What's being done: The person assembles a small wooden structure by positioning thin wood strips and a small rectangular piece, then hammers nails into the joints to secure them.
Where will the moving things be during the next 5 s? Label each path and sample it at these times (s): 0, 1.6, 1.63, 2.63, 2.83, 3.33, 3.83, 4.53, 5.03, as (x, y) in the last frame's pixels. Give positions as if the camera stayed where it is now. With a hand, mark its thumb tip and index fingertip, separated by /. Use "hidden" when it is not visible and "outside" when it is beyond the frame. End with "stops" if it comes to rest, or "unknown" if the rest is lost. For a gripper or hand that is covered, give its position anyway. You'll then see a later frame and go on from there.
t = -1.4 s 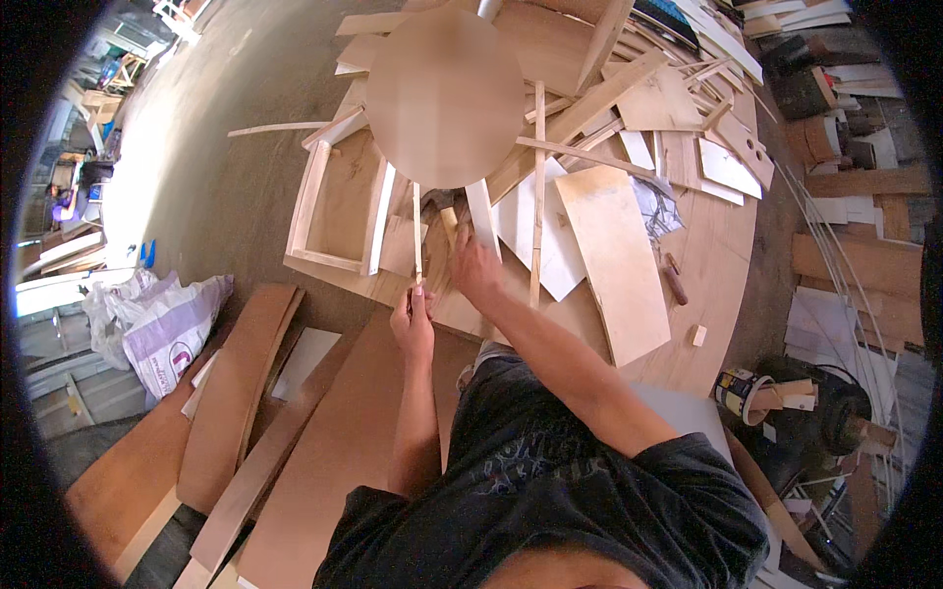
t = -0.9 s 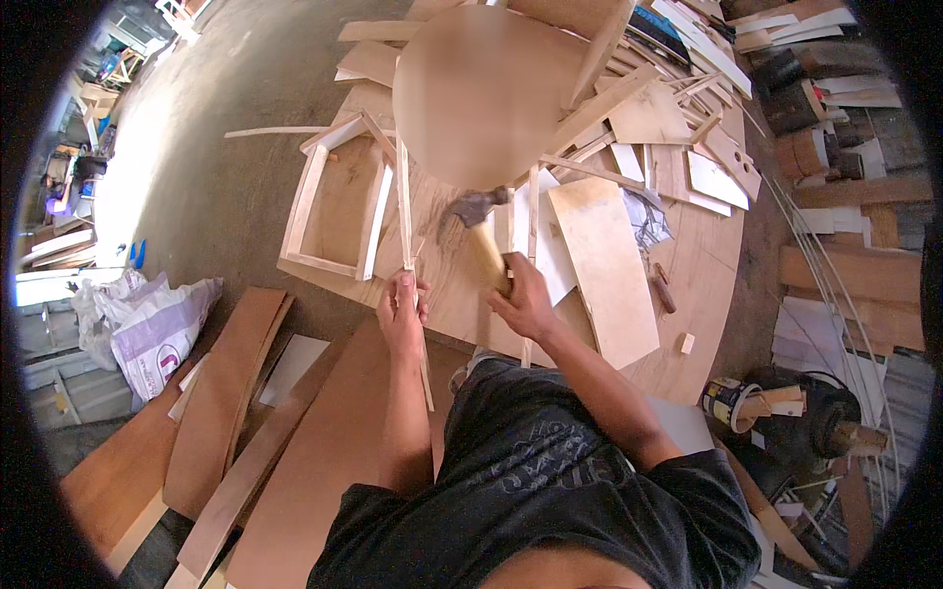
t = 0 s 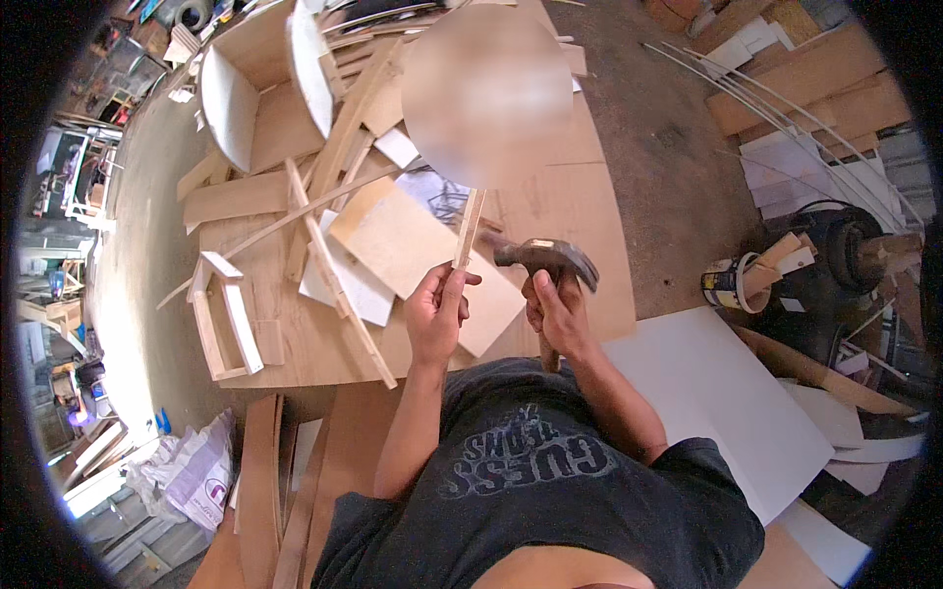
claw hammer with wooden handle: (547, 280) (576, 253) (575, 253) (587, 256) (587, 256) (587, 256) (576, 257) (601, 220) (578, 207)
thin wood strip assembly: (464, 247) (549, 227) (547, 229) (531, 249) (510, 269) (461, 277) (475, 272) (546, 257) (548, 242)
left hand: (458, 270)/(465, 266) (529, 259)/(521, 253) (528, 260)/(520, 253) (518, 273)/(513, 260) (512, 284)/(501, 275) (460, 293)/(454, 286) (476, 296)/(464, 292) (543, 293)/(532, 291) (545, 272)/(533, 269)
right hand: (529, 279)/(523, 265) (575, 263)/(571, 234) (575, 263)/(571, 233) (532, 263)/(532, 254) (522, 273)/(522, 266) (528, 213)/(532, 209) (554, 241)/(559, 225) (592, 245)/(593, 226) (579, 231)/(575, 206)

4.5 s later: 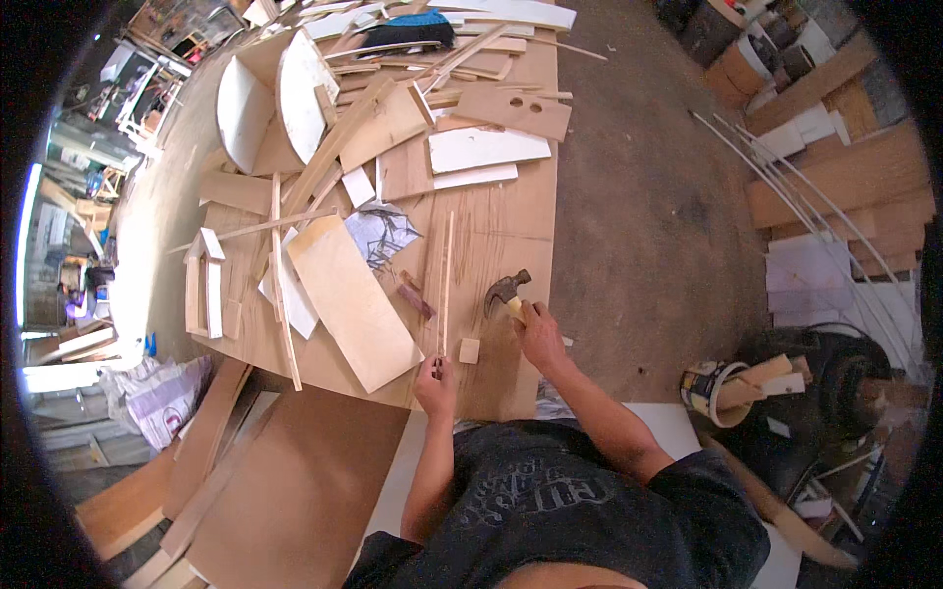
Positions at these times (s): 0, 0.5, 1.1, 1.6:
claw hammer with wooden handle: (514, 303) (501, 284) (499, 291) (499, 291)
thin wood strip assembly: (443, 327) (461, 312) stops
left hand: (445, 358)/(438, 352) (463, 337)/(453, 331) (508, 331)/(489, 328) (551, 289)/(537, 286)
right hand: (514, 323)/(522, 304) (510, 305)/(512, 279) (547, 319)/(541, 294) (597, 240)/(590, 227)

